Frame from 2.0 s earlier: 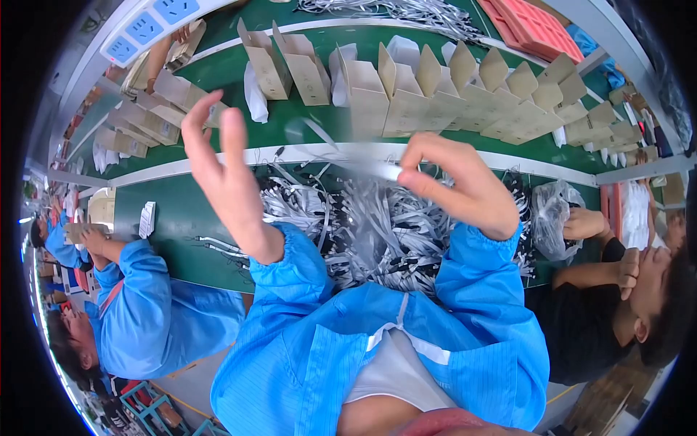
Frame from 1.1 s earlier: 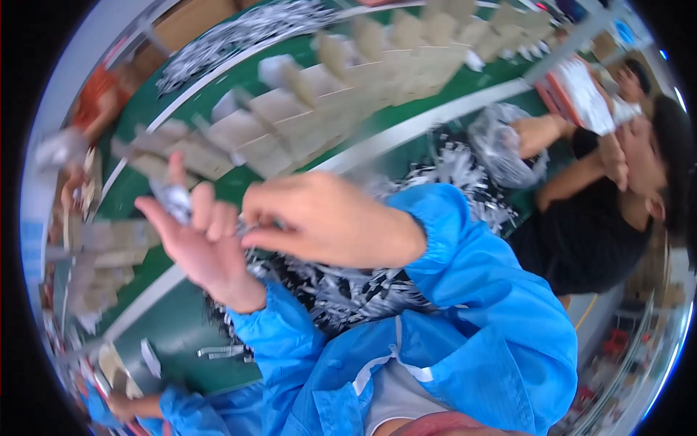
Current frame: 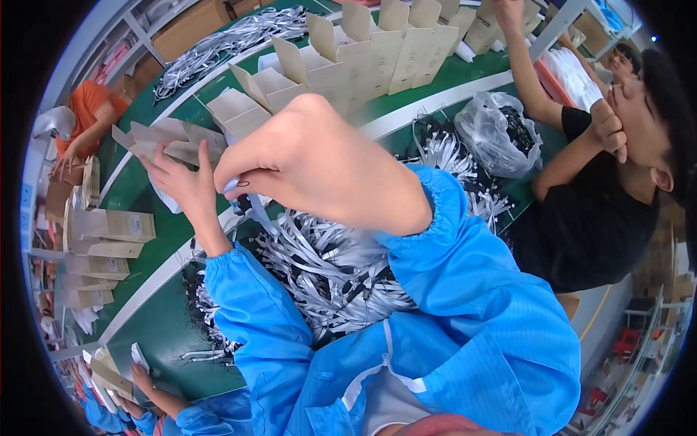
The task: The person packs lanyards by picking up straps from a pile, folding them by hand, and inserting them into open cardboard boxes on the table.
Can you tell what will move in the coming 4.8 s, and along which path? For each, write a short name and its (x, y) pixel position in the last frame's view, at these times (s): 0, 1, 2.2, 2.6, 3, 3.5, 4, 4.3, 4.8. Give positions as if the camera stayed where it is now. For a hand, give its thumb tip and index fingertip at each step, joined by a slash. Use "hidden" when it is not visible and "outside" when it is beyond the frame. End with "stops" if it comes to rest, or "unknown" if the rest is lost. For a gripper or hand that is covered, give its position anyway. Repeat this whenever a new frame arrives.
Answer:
gray lanyard strap: (240, 194) (203, 176) hidden hidden hidden hidden hidden hidden hidden
open cardboard box: (242, 116) (212, 215) (194, 169) stops
gray lanyard strap: hidden hidden (252, 157) (163, 210) (142, 225) (196, 155) (158, 211) (143, 187) (135, 95)
left hand: (200, 142)/(161, 141) (235, 211)/(160, 142) (263, 236)/(270, 228) (136, 205)/(93, 182) (122, 270)/(89, 253) (220, 204)/(251, 188) (116, 189)/(128, 161) (114, 179)/(155, 158) (97, 207)/(136, 176)
right hand: (243, 185)/(226, 185) (226, 187)/(209, 168) outside (160, 191)/(152, 168) (160, 228)/(183, 225) (175, 97)/(181, 91) (169, 208)/(169, 199) (136, 217)/(125, 198) (124, 71)/(129, 62)

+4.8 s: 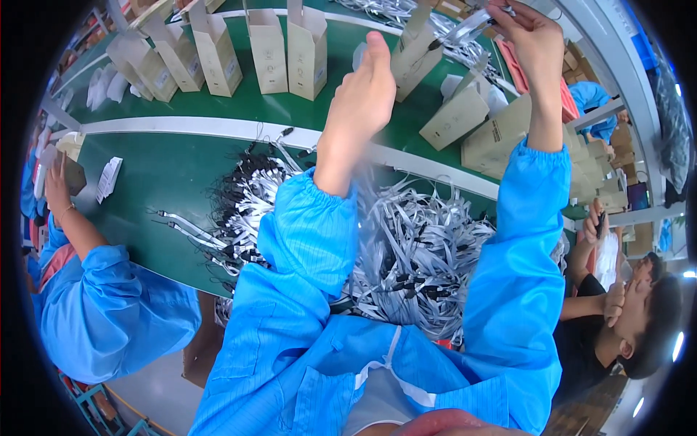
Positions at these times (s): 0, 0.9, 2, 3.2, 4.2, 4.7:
gray lanyard strap: hidden hidden (517, 190) (465, 141) (447, 125) (455, 123)
left hand: (377, 33)/(381, 54) (422, 95)/(396, 110) (477, 228)/(479, 227) (467, 183)/(494, 48) (432, 43)/(476, 68) (471, 76)/(442, 65)
right hand: (493, 11)/(494, 10) (460, 30)/(467, 33) (574, 170)/(560, 166) (476, 148)/(476, 140) (468, 150)/(467, 139) (485, 126)/(484, 108)

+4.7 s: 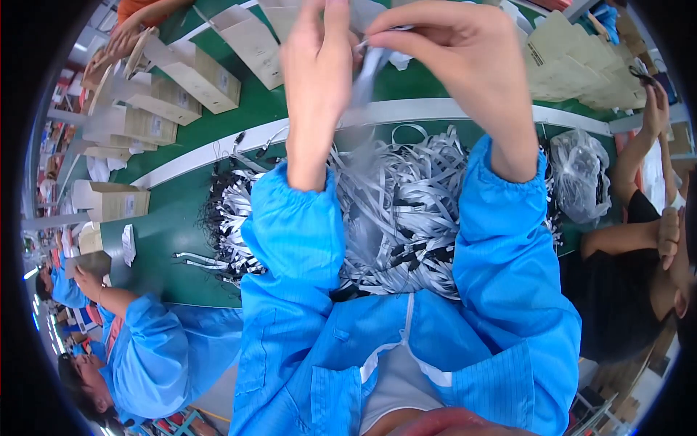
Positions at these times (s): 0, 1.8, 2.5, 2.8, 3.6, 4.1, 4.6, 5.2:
gray lanyard strap: hidden hidden (338, 70) (459, 12) (429, 111) (246, 59) (213, 78) (453, 68)
left hand: outside/(341, 6) (352, 134)/(349, 110) (330, 35)/(340, 12) (379, 122)/(389, 87) (404, 78)/(412, 79) (139, 44)/(155, 18) (114, 65)/(126, 42) (481, 130)/(472, 46)
right hand: (397, 43)/(385, 24) (404, 7)/outside (311, 122)/(326, 110) outside (520, 142)/(473, 58) (360, 135)/(336, 92) (304, 175)/(294, 149) (473, 32)/(458, 26)

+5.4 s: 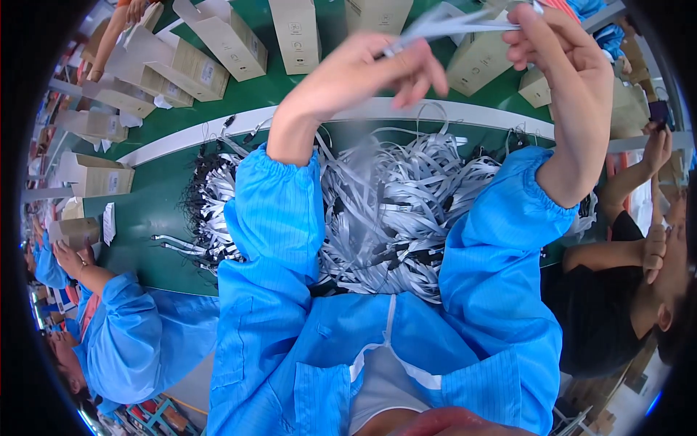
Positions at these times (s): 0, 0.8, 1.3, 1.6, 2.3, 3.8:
gray lanyard strap: (449, 26) (380, 31) outside outside hidden hidden
gray lanyard strap: hidden hidden hidden hidden (324, 46) outside
left hand: (452, 84)/(452, 83) outside/(376, 33) (428, 91)/(395, 95) (420, 128)/(410, 124) outside (334, 19)/(371, 21)
right hand: (529, 20)/(514, 13) (363, 38)/(353, 20) outside outside (339, 107)/(307, 86) outside

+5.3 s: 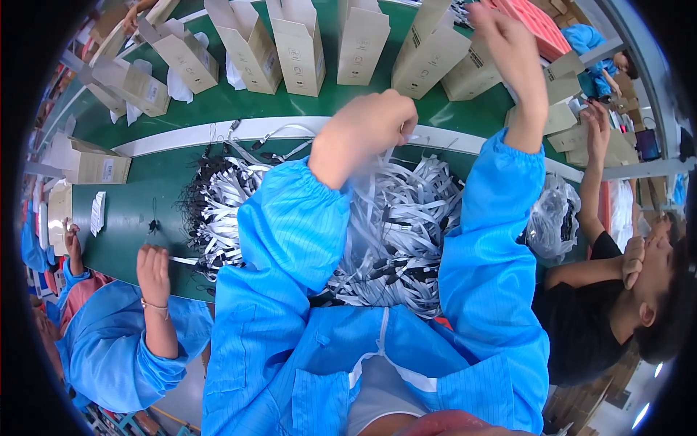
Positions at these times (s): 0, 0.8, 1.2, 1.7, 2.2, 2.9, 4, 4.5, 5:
gray lanyard strap: hidden (460, 77) (454, 31) (490, 82) (394, 32) (422, 61) hidden hidden hidden
gray lanyard strap: hidden hidden hidden hidden hidden hidden (409, 154) (466, 102) (363, 93)
left hand: (399, 136)/(401, 129) outside outside (478, 137)/(470, 138) outside outside/(435, 29) (414, 140)/(418, 133) (407, 140)/(417, 136) outside
right hand: (464, 20)/(464, 11) (442, 104)/(414, 59) (533, 90)/(507, 120) (529, 67)/(519, 65) (456, 52)/(457, 29) (423, 59)/(416, 46) (485, 30)/(476, 8) (560, 67)/(531, 78) (379, 220)/(327, 171)

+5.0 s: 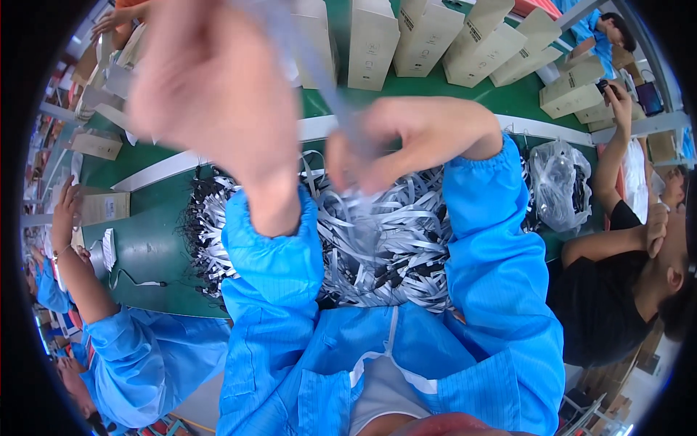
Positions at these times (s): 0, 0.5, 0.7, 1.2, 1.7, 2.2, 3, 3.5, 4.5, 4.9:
gray lanyard strap: (321, 76) (425, 46) (461, 56) (380, 36) (313, 33) (404, 46) hidden hidden hidden hidden
gray lanyard strap: hidden hidden hidden hidden hidden hidden (403, 132) (390, 44) (450, 29) (358, 51)
left hand: outside (417, 90)/outside (478, 128)/(458, 99) outside outside (365, 7)/(395, 58) (381, 122)/(381, 117) outside (445, 9)/(475, 31) outside/(404, 1)
right hand: (370, 210)/(313, 169) (459, 38)/(440, 51) (511, 6)/(484, 9) (415, 51)/(405, 41) (414, 17)/outside (418, 20)/(409, 0) (468, 4)/outside (352, 81)/(321, 69) (491, 34)/(487, 38) outside

